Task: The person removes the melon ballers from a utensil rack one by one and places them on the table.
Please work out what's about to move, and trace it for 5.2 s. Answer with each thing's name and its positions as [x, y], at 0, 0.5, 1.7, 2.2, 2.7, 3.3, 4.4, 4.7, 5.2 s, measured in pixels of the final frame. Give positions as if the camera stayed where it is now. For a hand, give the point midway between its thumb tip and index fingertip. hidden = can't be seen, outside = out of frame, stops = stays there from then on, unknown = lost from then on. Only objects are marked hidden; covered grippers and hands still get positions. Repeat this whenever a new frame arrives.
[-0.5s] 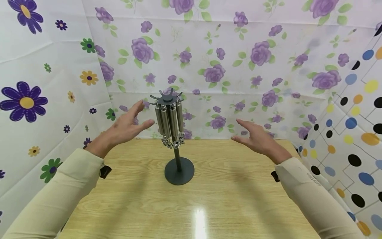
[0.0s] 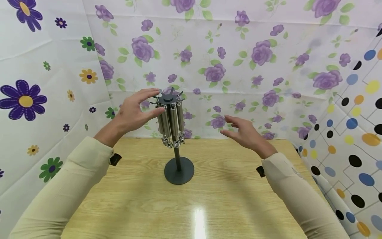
large oval steel scoop: hidden hidden [181, 120] [181, 121] [186, 120] [194, 126] [203, 152] [203, 157] [204, 164]
left hand: [161, 101] [169, 103] stops
right hand: [219, 123] [207, 118] [180, 114] [179, 115] [184, 114] [193, 119] [200, 143] [201, 147] [202, 153]

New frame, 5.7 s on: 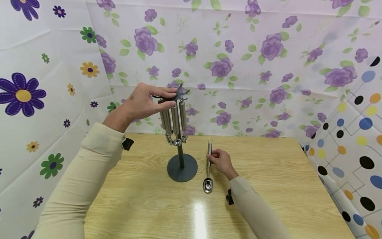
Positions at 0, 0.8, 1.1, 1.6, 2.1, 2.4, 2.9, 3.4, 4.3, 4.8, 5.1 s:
small steel melon baller: [183, 120] [183, 120] [183, 120] [183, 120] [183, 120] [183, 120] [183, 120] [184, 119] [195, 118] [204, 122] [209, 125]
left hand: [174, 101] [174, 101] [174, 101] [174, 101] [173, 95] stops
right hand: [206, 154] [204, 159] [204, 160] [205, 161] [205, 141] [198, 129] [187, 120] [180, 122] [191, 123] [200, 127] [205, 131]

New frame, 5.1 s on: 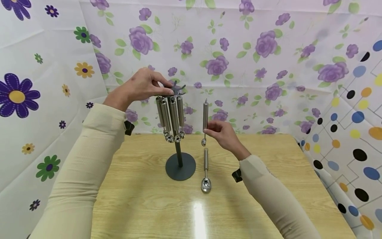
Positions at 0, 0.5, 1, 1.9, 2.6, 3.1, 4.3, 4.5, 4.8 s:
small steel melon baller: [205, 123] [211, 129] [214, 136] [217, 149] [218, 160] [219, 165] stops
right hand: [202, 129] [207, 135] [210, 141] [214, 152] [215, 161] [215, 165] [214, 167] stops

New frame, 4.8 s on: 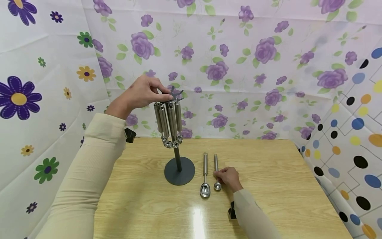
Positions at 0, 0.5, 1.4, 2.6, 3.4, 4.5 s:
steel melon baller: [178, 121] [178, 121] [178, 121] [183, 120] [185, 120] [201, 123]
right hand: [213, 173] [212, 173] [210, 148] [183, 119] [181, 119] [198, 123]

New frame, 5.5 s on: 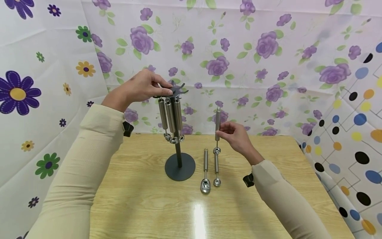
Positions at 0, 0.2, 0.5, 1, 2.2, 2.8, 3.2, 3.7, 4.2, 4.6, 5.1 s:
steel melon baller: [218, 131] [220, 134] [221, 138] [225, 144] [228, 161] [228, 165] stops
right hand: [214, 131] [216, 133] [218, 136] [221, 141] [225, 156] [224, 161] [225, 162] stops

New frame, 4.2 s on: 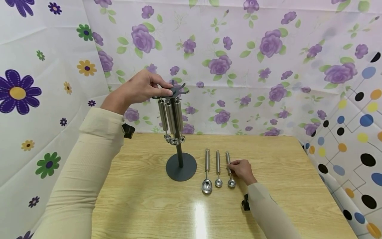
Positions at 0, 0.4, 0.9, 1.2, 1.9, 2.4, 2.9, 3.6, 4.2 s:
steel melon baller: [180, 119] [180, 119] [180, 119] [180, 119] [180, 119] [180, 119] [180, 119] [184, 118] [189, 117]
right hand: [225, 165] [225, 165] [226, 164] [227, 159] [216, 132] [203, 122] [191, 115] [182, 116] [187, 116]

